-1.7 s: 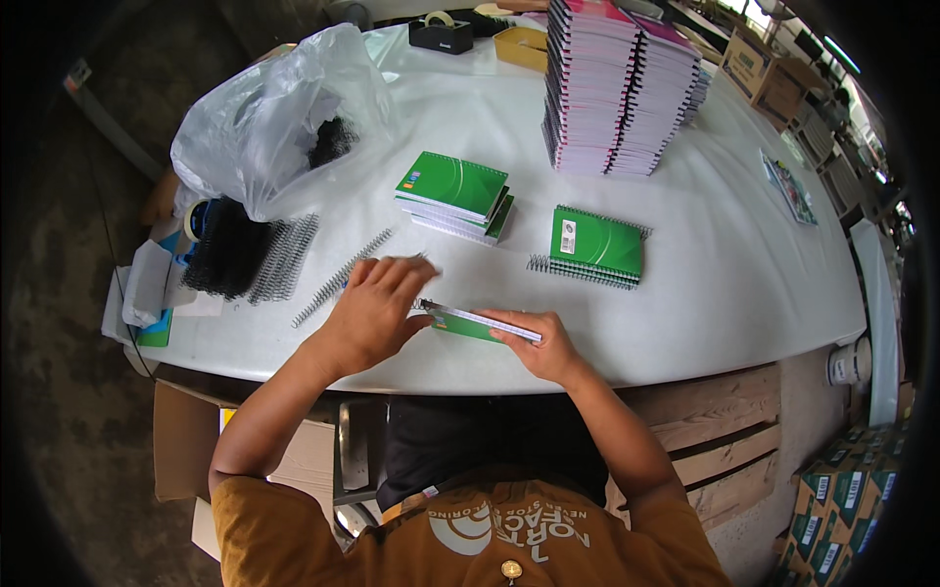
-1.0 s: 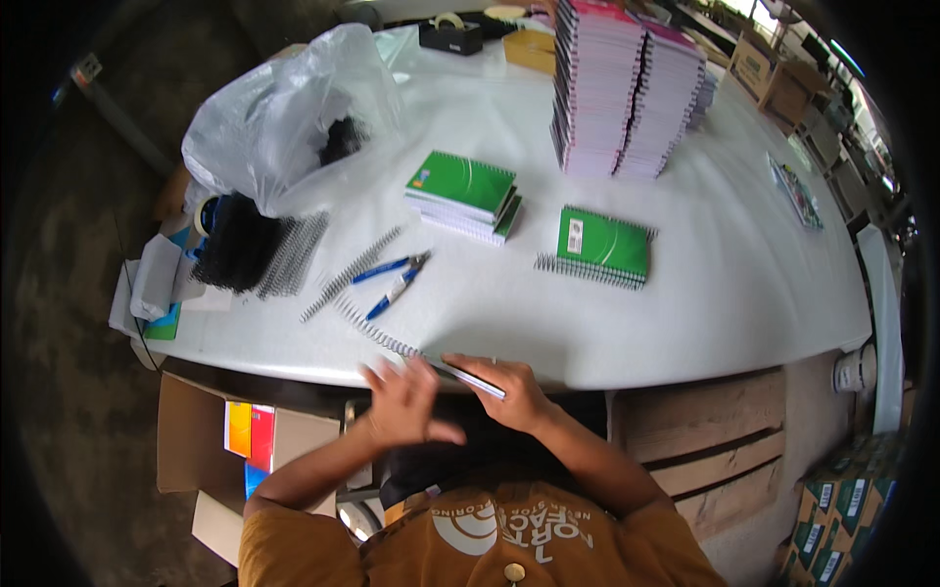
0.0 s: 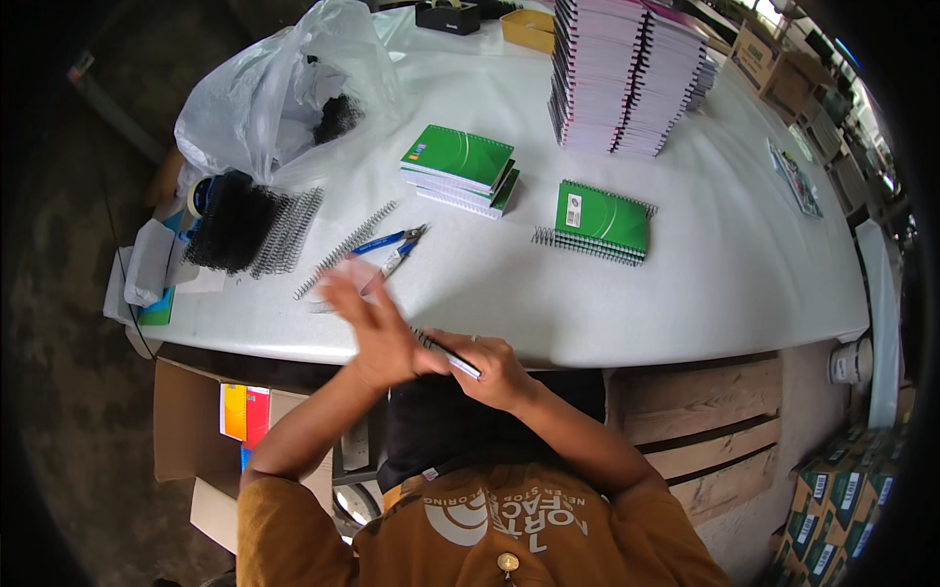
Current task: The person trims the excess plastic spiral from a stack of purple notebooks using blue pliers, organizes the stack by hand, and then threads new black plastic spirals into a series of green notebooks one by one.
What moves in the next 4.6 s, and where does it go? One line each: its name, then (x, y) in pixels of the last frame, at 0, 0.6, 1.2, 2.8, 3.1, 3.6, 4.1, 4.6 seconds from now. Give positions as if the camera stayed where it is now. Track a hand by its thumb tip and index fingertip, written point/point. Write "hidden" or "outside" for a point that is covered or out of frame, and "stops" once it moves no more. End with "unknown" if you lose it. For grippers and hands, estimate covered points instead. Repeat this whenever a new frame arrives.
green notebook: (445, 354) (464, 344) (457, 320) (457, 325) (458, 326) (463, 323) (461, 332) (590, 160)
black plastic spiral: (411, 335) (393, 304) (422, 315) (426, 306) (427, 307) (431, 304) (418, 314) (500, 259)
left hand: (463, 392)/(410, 306) (487, 407)/(449, 318) (450, 325)/(460, 295) (467, 311)/(465, 294) (468, 316)/(469, 299) (475, 325)/(477, 299) (477, 309)/(468, 298) (560, 197)/(575, 153)
right hand: (450, 358)/(438, 324) (443, 348)/(444, 297) (451, 330)/(449, 318) (454, 323)/(452, 310) (455, 324)/(451, 305) (460, 324)/(454, 306) (465, 317)/(459, 300) (657, 225)/(666, 211)

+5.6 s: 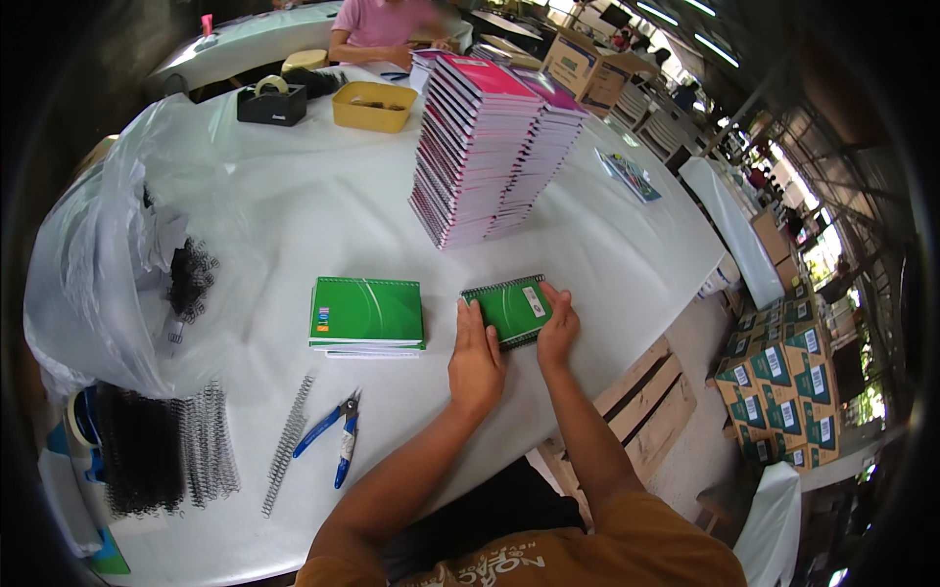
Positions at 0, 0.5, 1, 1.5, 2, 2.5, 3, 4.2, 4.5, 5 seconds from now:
green notebook: (366, 310) (366, 310) (358, 317) (438, 426) (447, 427) (444, 420) (446, 421) (421, 501) (418, 508) (436, 483)
black plastic spiral: (286, 445) (286, 445) (286, 445) (286, 445) (257, 411) (358, 468) (374, 476) hidden hidden (389, 484)
black plastic spiral: (289, 442) (289, 442) (289, 442) (289, 442) (258, 389) (303, 386) stops
left hand: (491, 327)/(468, 301) (470, 310)/(456, 296) (378, 355)/(374, 324) (396, 444)/(381, 420) (270, 405)/(257, 401) (371, 439)/(359, 436) (378, 421)/(383, 446) (405, 500)/(343, 478) (426, 509)/(333, 481) (466, 519)/(428, 476)
right hand: (565, 291)/(543, 287) (548, 285)/(530, 285) (533, 336)/(523, 313) (453, 420)/(439, 401) (449, 427)/(431, 415) (449, 419)/(432, 403) (450, 421)/(434, 406) (433, 490)/(411, 478) (425, 499)/(400, 490) (431, 492)/(411, 469)

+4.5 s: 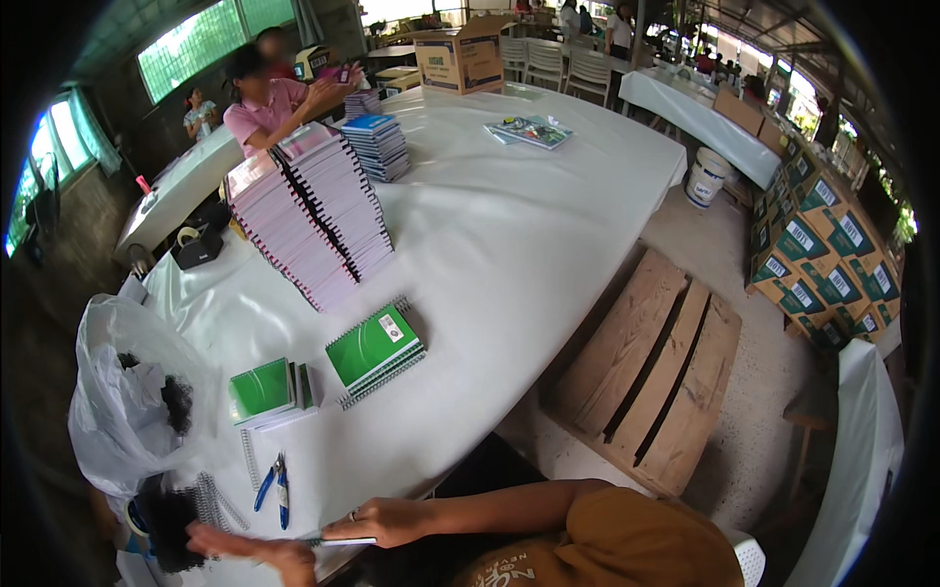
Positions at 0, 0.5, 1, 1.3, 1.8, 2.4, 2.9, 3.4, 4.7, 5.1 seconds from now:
green notebook: (338, 542) (343, 518) (337, 499) (334, 494) (356, 348) (374, 342) stops
green notebook: (260, 390) (260, 390) (260, 390) (260, 390) (260, 390) (260, 390) (260, 390) (336, 449) (348, 454) (352, 470)
black plastic spiral: hidden (303, 522) (308, 509) (304, 503) (345, 352) (381, 368) stops
black plastic spiral: (250, 458) (250, 458) (250, 458) (250, 458) (250, 458) (250, 458) (250, 458) (250, 458) (277, 480) (267, 494)
left hand: (347, 542)/(259, 522) (402, 550)/(325, 513) (357, 505)/(343, 481) (348, 498)/(342, 482) (323, 382)/(310, 370) (362, 390)/(345, 386) (361, 397)/(337, 382) (344, 477)/(341, 460) (303, 479)/(288, 460) (318, 479)/(279, 454)
right hand: (362, 534)/(323, 527) (354, 527)/(322, 509) (349, 506)/(321, 471) (346, 502)/(325, 471) (392, 337)/(384, 326) (414, 352)/(410, 318) (415, 348)/(417, 311) (346, 421)/(334, 418) (357, 457)/(336, 446) (363, 475)/(340, 462)

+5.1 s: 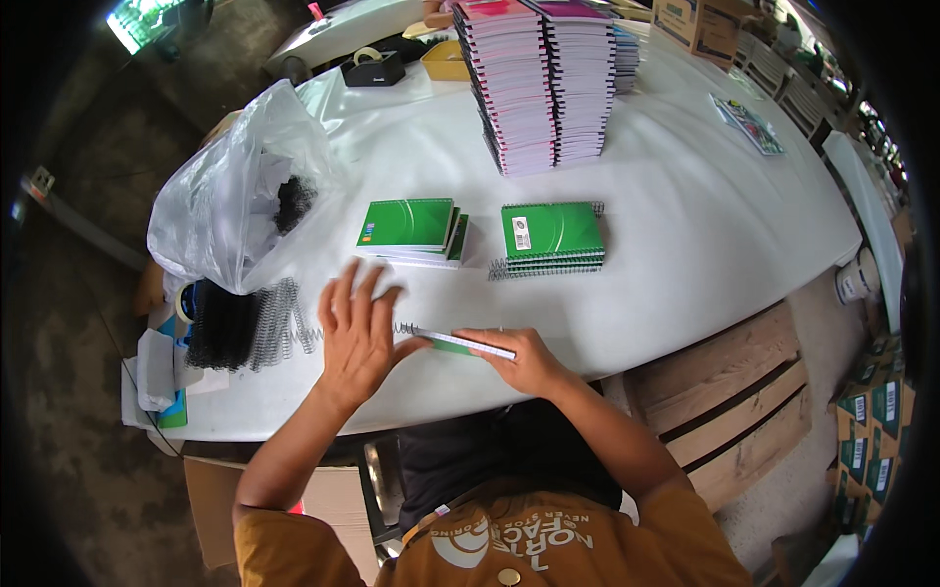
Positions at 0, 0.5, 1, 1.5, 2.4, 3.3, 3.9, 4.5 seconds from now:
green notebook: (464, 345) (444, 403) (442, 393) (452, 371) (501, 291) (545, 225) stops
green notebook: (405, 223) (405, 223) (405, 223) (405, 223) (405, 223) (405, 223) (468, 306) (459, 326)
black plastic spiral: (360, 332) (384, 384) (377, 365) (416, 360) (512, 260) (550, 202) stops
left hand: (420, 338)/(393, 295) (448, 451)/(393, 386) (472, 447)/(418, 375) (474, 401)/(464, 356) (457, 298)/(398, 246) (498, 229)/(487, 224) (343, 306)/(329, 283) (311, 299)/(308, 298)
right hand: (472, 355)/(457, 332) (455, 406)/(423, 384) (442, 404)/(420, 374) (451, 387)/(432, 360) (523, 296)/(513, 270) (591, 219)/(606, 202) (476, 306)/(460, 287) (472, 330)/(458, 311)

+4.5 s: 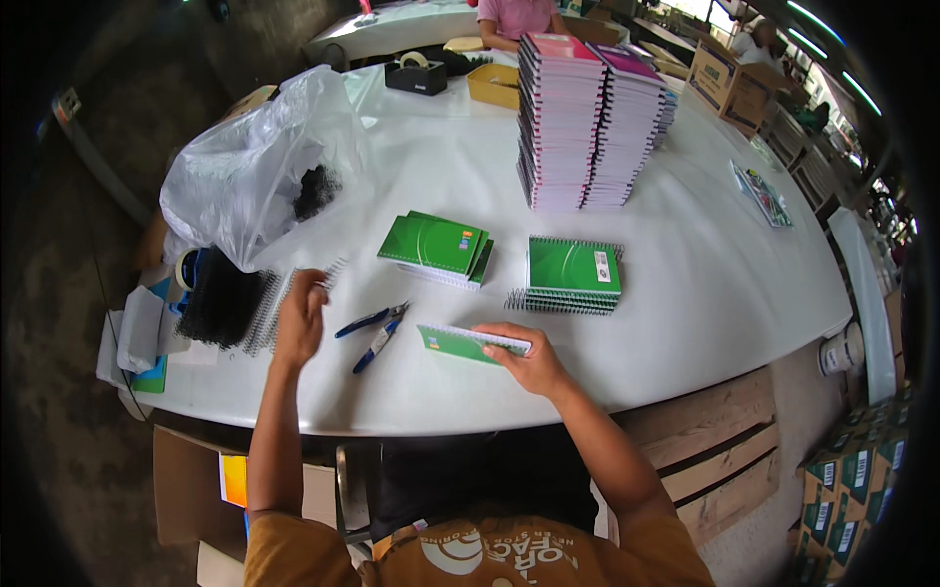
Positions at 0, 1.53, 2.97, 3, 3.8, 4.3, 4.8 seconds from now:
green notebook: (472, 345) (472, 354) (462, 402) (473, 408) (466, 379) (471, 381) (574, 264)
black plastic spiral: (313, 293) (394, 334) (407, 377) (411, 362) (425, 368) (423, 366) (566, 260)
black plastic spiral: (320, 288) (334, 332) stops
black plastic spiral: (325, 283) (338, 330) stops
left hand: (330, 289)/(324, 288) (422, 345)/(422, 325) (490, 447)/(446, 362) (489, 464)/(464, 378) (468, 382)/(477, 364) (473, 388)/(482, 371) (533, 278)/(529, 255)
right hand: (485, 351)/(475, 330) (481, 359)/(470, 339) (461, 412)/(449, 381) (461, 409)/(452, 377) (457, 383)/(466, 373) (458, 382)/(464, 367) (613, 280)/(612, 257)

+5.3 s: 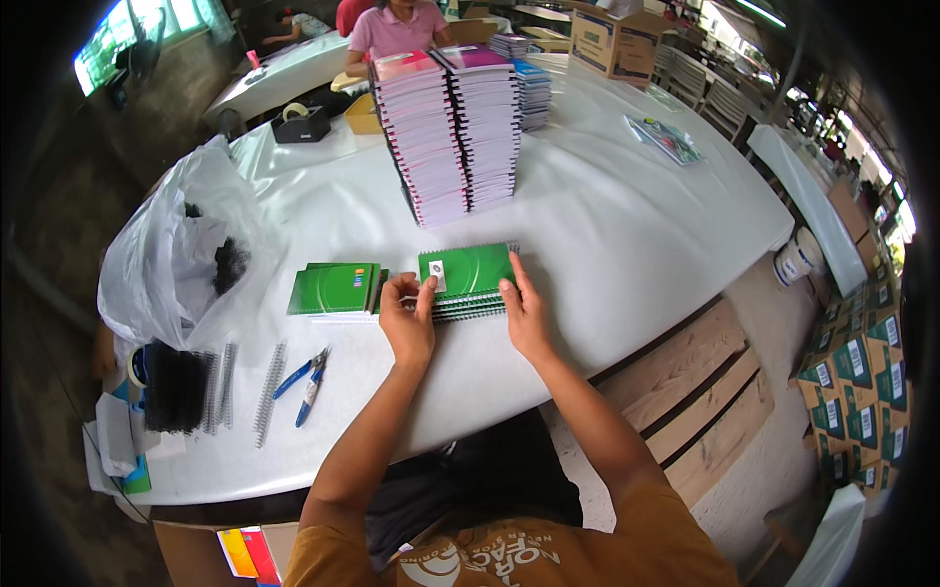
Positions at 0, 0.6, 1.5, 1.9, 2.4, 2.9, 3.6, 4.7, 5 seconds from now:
green notebook: (331, 289) (363, 361) (403, 371) (402, 368) (403, 366) (403, 371) (399, 386) (385, 440) (383, 430)
black plastic spiral: (269, 395) (269, 395) (269, 388) (225, 374) (314, 384) (306, 373) (325, 384) (329, 423) (342, 420)
black plastic spiral: (272, 392) (272, 392) (272, 386) (247, 378) stops
left hand: (426, 279)/(410, 276) (314, 377)/(336, 364) (296, 367)/(287, 350) (249, 349)/(249, 347) (342, 354)/(351, 388) (354, 374)/(350, 352) (365, 392)/(347, 350) (418, 488)/(364, 429) (422, 478)/(389, 430)
right hand: (504, 283)/(515, 256) (394, 426)/(374, 409) (418, 379)/(403, 359) (419, 369)/(404, 354) (419, 373)/(404, 356) (418, 376)/(401, 359) (416, 396)/(393, 375) (385, 450)/(363, 422) (384, 441)/(367, 394)

